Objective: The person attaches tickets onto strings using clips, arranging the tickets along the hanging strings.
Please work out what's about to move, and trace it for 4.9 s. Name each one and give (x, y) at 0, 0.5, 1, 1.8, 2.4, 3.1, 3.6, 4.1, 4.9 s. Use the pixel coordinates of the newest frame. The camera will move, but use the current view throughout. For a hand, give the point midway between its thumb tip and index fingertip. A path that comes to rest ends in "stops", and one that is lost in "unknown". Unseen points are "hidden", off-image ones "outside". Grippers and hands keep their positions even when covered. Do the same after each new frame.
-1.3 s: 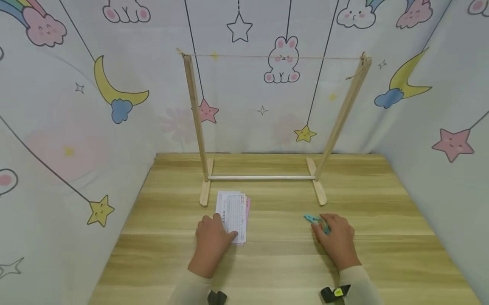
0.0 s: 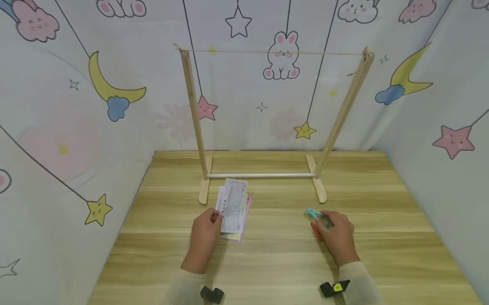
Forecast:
white printed ticket: (234, 205) (224, 186) (211, 123) (212, 94) (213, 92) (212, 92) (213, 92) (215, 91) (215, 84)
blue clothespin: (314, 214) (315, 205) (319, 132) (223, 41) (209, 44) (205, 52) (204, 51) (204, 47) (204, 47)
left hand: (218, 215) (210, 197) (198, 139) (198, 113) (198, 110) (196, 110) (197, 110) (196, 113) (215, 200)
right hand: (313, 215) (314, 204) (320, 130) (222, 34) (205, 33) (196, 42) (194, 41) (197, 30) (333, 172)

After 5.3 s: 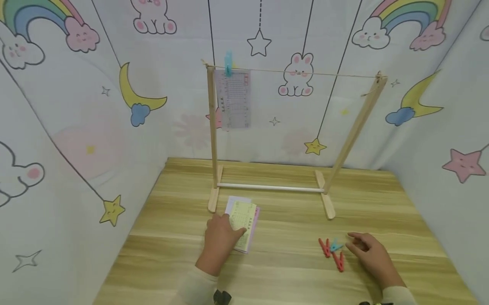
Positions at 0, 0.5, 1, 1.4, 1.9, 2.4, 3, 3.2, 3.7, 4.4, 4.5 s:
right hand: (340, 236) (335, 240) (335, 241) (334, 240) (334, 240) (334, 240) (333, 237) (330, 236) (323, 238) (330, 238) (330, 239)

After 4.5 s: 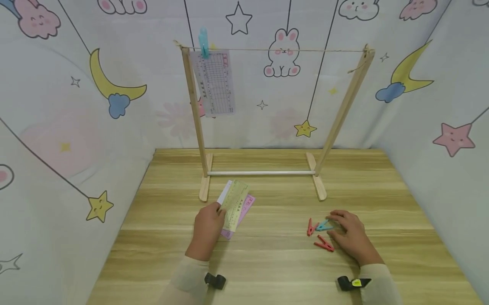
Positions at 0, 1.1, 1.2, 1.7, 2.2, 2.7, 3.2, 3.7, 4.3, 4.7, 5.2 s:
yellow ticket: (235, 205) (236, 191) (234, 185) (242, 123) (247, 92) (246, 88) (246, 87) (246, 87) (247, 87) (246, 88) (249, 83)
blue clothespin: (323, 225) (332, 214) (333, 207) (335, 124) (277, 57) (250, 38) (247, 43) (245, 51) stops
left hand: (221, 210) (223, 197) (223, 191) (229, 136) (237, 108) (237, 104) (235, 103) (235, 102) (235, 102) (232, 105) (222, 128)
right hand: (321, 222) (333, 212) (335, 205) (336, 126) (278, 52) (250, 32) (245, 38) (242, 47) (238, 42) (256, 30) (320, 162)

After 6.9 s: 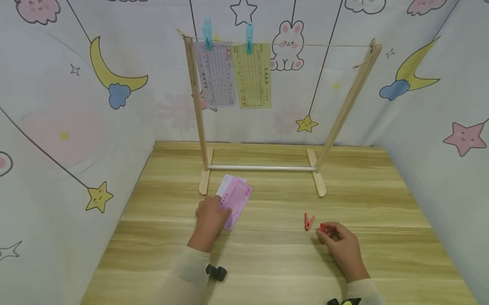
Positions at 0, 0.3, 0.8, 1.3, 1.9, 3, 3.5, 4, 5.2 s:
pink ticket: (235, 203) (234, 202) (234, 203) (233, 197) (249, 158) (282, 91) (288, 85) stops
red clothespin: (323, 230) (326, 228) (324, 230) (325, 229) (337, 186) (306, 40) (294, 36) (291, 42) (291, 43)
left hand: (223, 205) (222, 204) (222, 204) (221, 199) (238, 164) (271, 102) (277, 98) stops
right hand: (314, 227) (318, 222) (318, 222) (321, 223) (334, 181) (305, 37) (295, 31) (289, 37) (296, 36)

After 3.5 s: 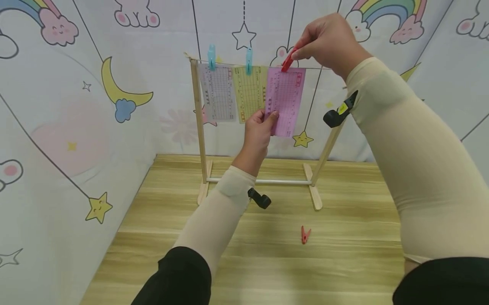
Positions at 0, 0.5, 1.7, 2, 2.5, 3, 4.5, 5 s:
plain white ticket: (228, 194) (228, 194) (228, 194) (228, 194) (228, 194) (228, 194) (237, 201) (240, 201)
left hand: (274, 113) (273, 112) (271, 115) (268, 118) (249, 148) (224, 196) (223, 202) (220, 200)
right hand: (289, 55) (284, 59) (291, 59) (301, 66) (330, 159) (311, 214) (299, 229) (303, 225)

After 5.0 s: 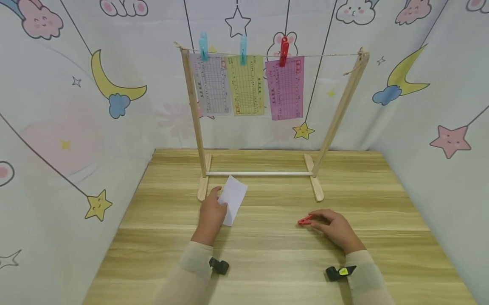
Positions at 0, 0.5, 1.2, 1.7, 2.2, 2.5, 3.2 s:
plain white ticket: (232, 200) (239, 195) (283, 152) (314, 113) (323, 97) stops
red clothespin: (306, 222) (312, 215) (346, 157) (366, 69) (338, 44) (334, 47) (330, 55)
left hand: (220, 195) (226, 194) (267, 155) (295, 121) (304, 106) (303, 103) (303, 102)
right hand: (304, 218) (310, 212) (343, 155) (367, 67) (337, 39) (331, 43) (326, 51)

